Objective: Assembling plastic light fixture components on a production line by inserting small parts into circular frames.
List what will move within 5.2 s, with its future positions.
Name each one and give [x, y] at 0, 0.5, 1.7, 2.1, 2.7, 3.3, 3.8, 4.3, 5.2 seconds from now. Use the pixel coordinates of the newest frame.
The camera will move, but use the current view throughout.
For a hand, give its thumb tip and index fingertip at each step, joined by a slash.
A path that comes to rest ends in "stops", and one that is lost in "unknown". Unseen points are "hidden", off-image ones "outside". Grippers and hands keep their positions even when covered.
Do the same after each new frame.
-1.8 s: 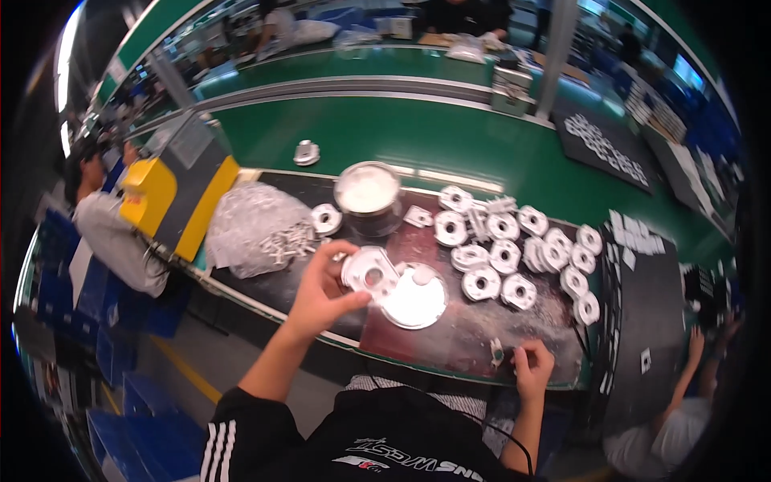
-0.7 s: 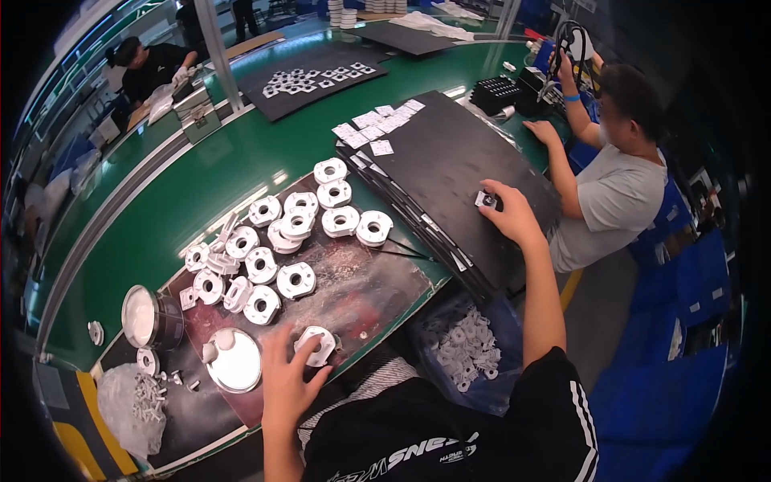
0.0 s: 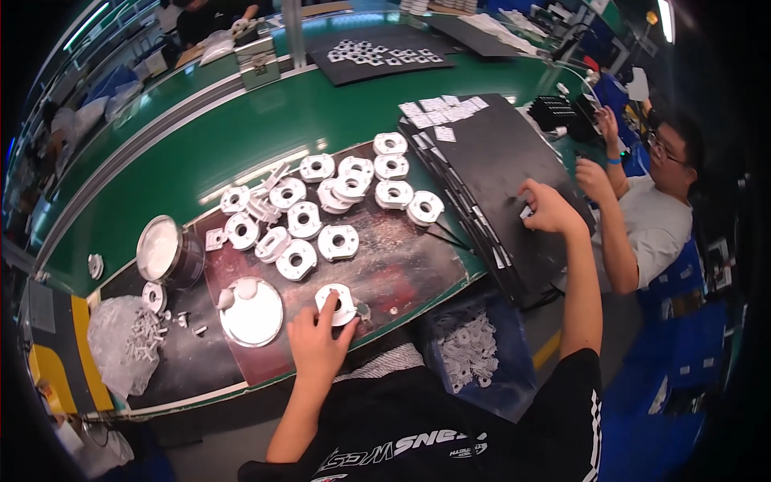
small white square plate: [528, 213] [454, 230] [350, 316] [351, 299] [331, 307] stops
white round-headed plastic pin: [200, 330] [200, 330] [200, 330] [200, 330] [200, 330] [200, 330] [200, 330] [214, 326] [247, 360]
left hand: [355, 324]/[336, 295] [358, 333]/[353, 317] [354, 338]/[330, 317] [361, 322]/[318, 284] [357, 322]/[324, 290] [359, 322]/[327, 290] [229, 341]/[216, 328] [213, 339]/[208, 333] [249, 360]/[247, 353]
right hand: [527, 222]/[522, 194] [459, 256]/[453, 206] [364, 330]/[358, 306] [363, 305]/[357, 280] [348, 318]/[336, 306] [355, 317]/[341, 307] [367, 316]/[359, 298] [287, 344]/[272, 330] [264, 352]/[240, 351]

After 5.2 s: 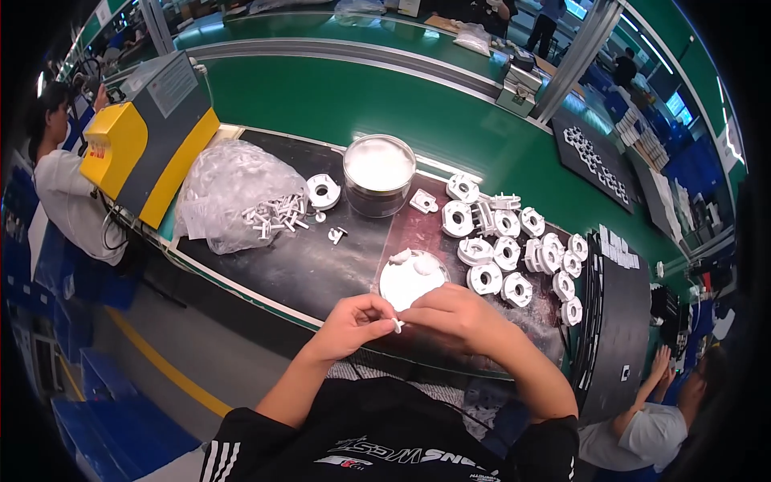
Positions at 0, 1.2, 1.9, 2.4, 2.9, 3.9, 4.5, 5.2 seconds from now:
small white square plate: [486, 333] [486, 333] [486, 333] [486, 333] [476, 331] [472, 334] stops
white round-headed plastic pin: [398, 324] [404, 257] [460, 346] [482, 361] [480, 312] [478, 314] stops
left hand: [391, 324]/[392, 316] [361, 289]/[358, 282] [437, 349]/[450, 343] [473, 359]/[476, 361] [480, 309]/[473, 311] stops
right hand: [420, 329]/[405, 315] [419, 261]/[419, 254] [479, 349]/[476, 341] [490, 362]/[498, 360] [464, 352]/[490, 314] [462, 354]/[486, 317] stops

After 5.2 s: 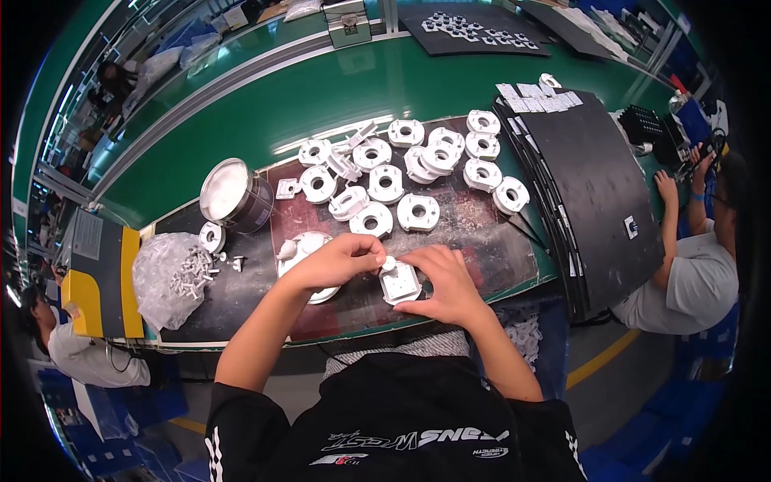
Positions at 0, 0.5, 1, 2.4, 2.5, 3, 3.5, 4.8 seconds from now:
white circular plastic frame: [400, 284] [399, 285] [401, 284] [401, 285] [398, 274] [295, 96] [279, 109] [279, 109]
small white square plate: [400, 282] [399, 283] [401, 282] [401, 282] [399, 271] [294, 92] [278, 104] [278, 104]
white round-headed plastic pin: [388, 263] [389, 264] [392, 264] [395, 266] [394, 253] [282, 81] [278, 94] [278, 94]
white circular plastic frame: [549, 82] [549, 82] [549, 82] [549, 82] [549, 82] [549, 82] [549, 82] [433, 283]
left hand: [385, 261]/[384, 265] [386, 262]/[384, 266] [386, 262]/[383, 267] [360, 265]/[359, 250] [310, 282]/[308, 272] [279, 324]/[278, 320] [283, 332]/[282, 330] [446, 309]/[432, 248]
right hand: [400, 308]/[404, 261] [400, 308]/[404, 261] [400, 308]/[404, 260] [404, 312]/[405, 261] [405, 305]/[407, 250] [340, 124]/[358, 99] [416, 79]/[434, 62] [442, 268]/[426, 242]

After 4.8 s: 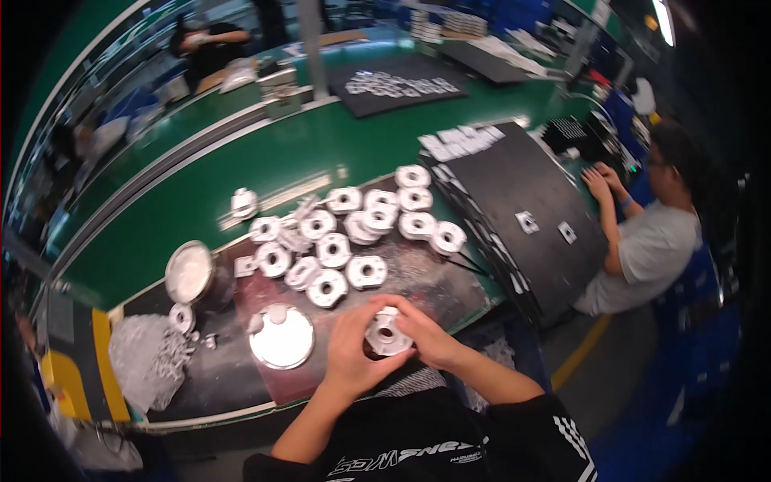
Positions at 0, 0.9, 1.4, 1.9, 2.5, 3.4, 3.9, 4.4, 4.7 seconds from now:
white circular plastic frame: [388, 331] [361, 331] [361, 331] [362, 334] [367, 336] [367, 337] [369, 334] stops
small white square plate: [526, 222] [439, 293] [386, 344] [367, 338] [370, 335] [367, 335] [368, 333] [371, 331] [373, 327]
left hand: [406, 350]/[380, 302] [378, 349]/[378, 329] [375, 358]/[385, 362] [373, 355]/[352, 338] [385, 351]/[356, 320] [384, 350]/[355, 321] [385, 350]/[356, 319] [210, 388]/[199, 378] [190, 386]/[177, 377]
right hand: [393, 317]/[375, 298] [446, 303]/[443, 285] [403, 354]/[401, 326] [385, 345]/[370, 328] [386, 346]/[375, 330] [385, 344]/[370, 334] [386, 344]/[370, 332] [379, 354]/[366, 309] [376, 350]/[365, 310]

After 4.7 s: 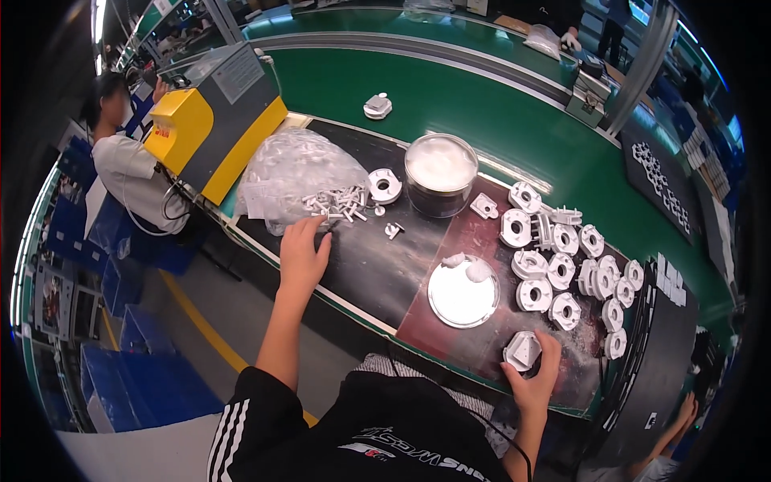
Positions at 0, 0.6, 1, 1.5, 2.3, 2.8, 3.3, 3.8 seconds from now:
white round-headed plastic pin: hidden [345, 196] [390, 214] [454, 309] [461, 262] [460, 261] [477, 279] [520, 354]
left hand: [326, 237]/[323, 219] [344, 212]/[346, 204] [384, 219]/[386, 208] [442, 316]/[453, 297] [407, 287]/[408, 273] [407, 287]/[408, 273] [407, 290]/[409, 281] [501, 365]/[510, 359]
right hand: [504, 367]/[535, 334] [512, 372]/[548, 335] [503, 327]/[519, 296] [460, 318]/[458, 307] [474, 272]/[476, 266] [472, 270]/[475, 266] [483, 285]/[484, 284] [510, 360]/[506, 350]

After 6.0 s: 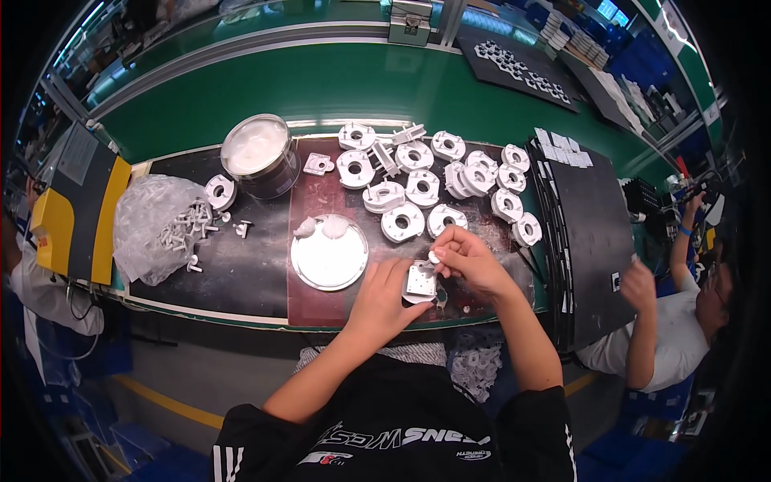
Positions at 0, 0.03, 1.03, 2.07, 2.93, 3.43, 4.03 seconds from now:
white circular plastic frame: [419, 283] [419, 283] [418, 287] [419, 295] [420, 297] [417, 214] [384, 103]
small white square plate: [420, 281] [421, 281] [420, 284] [422, 294] [423, 295] [422, 211] [385, 99]
white round-headed plastic pin: [434, 257] [434, 257] [434, 261] [442, 274] [428, 279] [423, 189] [382, 90]
right hand: [436, 250]/[434, 252] [436, 250]/[434, 252] [436, 256]/[435, 257] [444, 265]/[442, 265] [430, 274]/[427, 271] [484, 268]/[479, 272] [467, 271]/[463, 271]

